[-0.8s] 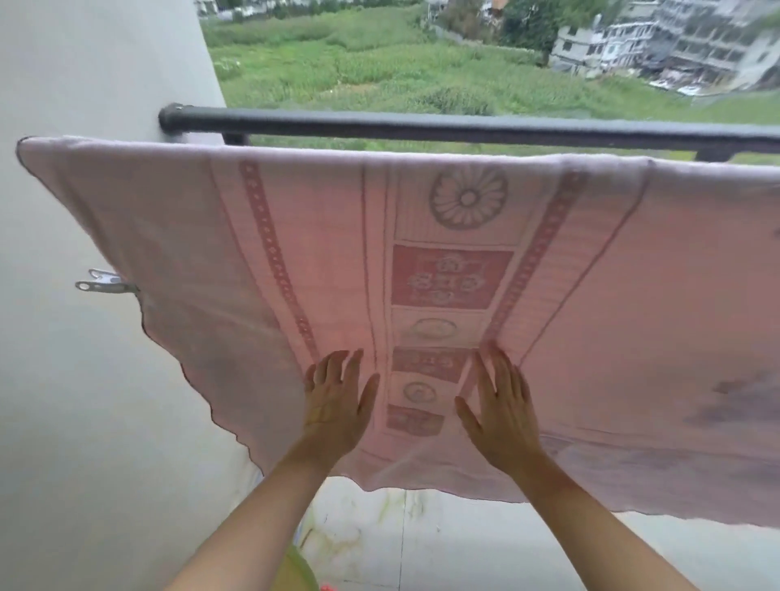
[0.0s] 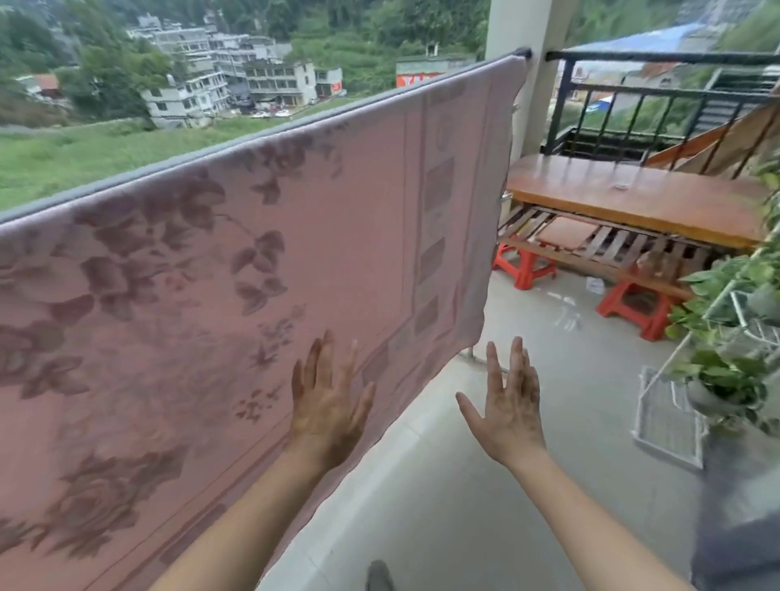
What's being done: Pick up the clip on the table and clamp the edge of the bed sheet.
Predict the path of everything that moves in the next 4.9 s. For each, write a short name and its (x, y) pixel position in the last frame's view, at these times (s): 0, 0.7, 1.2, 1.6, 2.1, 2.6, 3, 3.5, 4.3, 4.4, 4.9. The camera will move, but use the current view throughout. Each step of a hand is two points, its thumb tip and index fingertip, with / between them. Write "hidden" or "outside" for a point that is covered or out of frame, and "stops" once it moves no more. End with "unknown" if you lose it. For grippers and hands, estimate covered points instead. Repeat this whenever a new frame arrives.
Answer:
small silver clothes clip: (620, 186) (620, 186) (620, 186) (620, 186) (620, 186) (609, 190) (578, 177) (521, 200) (445, 311) (420, 335) outside
left hand: (366, 384)/(351, 344) (597, 220)/(591, 200) (624, 164)/(616, 147) (613, 150)/(604, 140) (596, 171)/(587, 165) (583, 195)/(569, 197) (559, 173)/(546, 177) (527, 205)/(519, 218) (504, 337)/(497, 371) (481, 362)/(469, 403) outside
right hand: (461, 394)/(496, 346) (649, 251)/(700, 219) (663, 184)/(694, 157) (660, 160)/(679, 147) (625, 172)/(630, 168) (609, 188)/(610, 187) (577, 175)/(573, 177) (524, 204)/(518, 202) (455, 319)/(438, 317) (431, 342)/(416, 342) outside

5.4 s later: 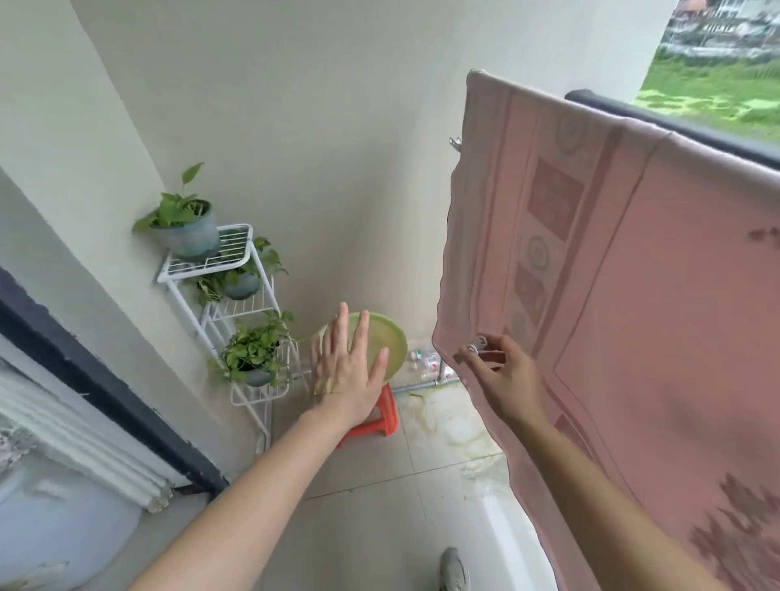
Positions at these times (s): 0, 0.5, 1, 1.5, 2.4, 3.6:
small silver clothes clip: (477, 347) (445, 236) (432, 210) (435, 225) (445, 231) (447, 240)
left hand: (381, 347)/(361, 313) (385, 251)/(366, 233) (391, 244)/(378, 228) (433, 265)/(429, 251) (456, 257)/(455, 254) (450, 255)/(453, 256)
right hand: (461, 349)/(473, 340) (438, 238)/(445, 233) (433, 210)/(436, 207) (437, 226)/(441, 221) (446, 229)/(455, 228) (441, 235)/(447, 234)

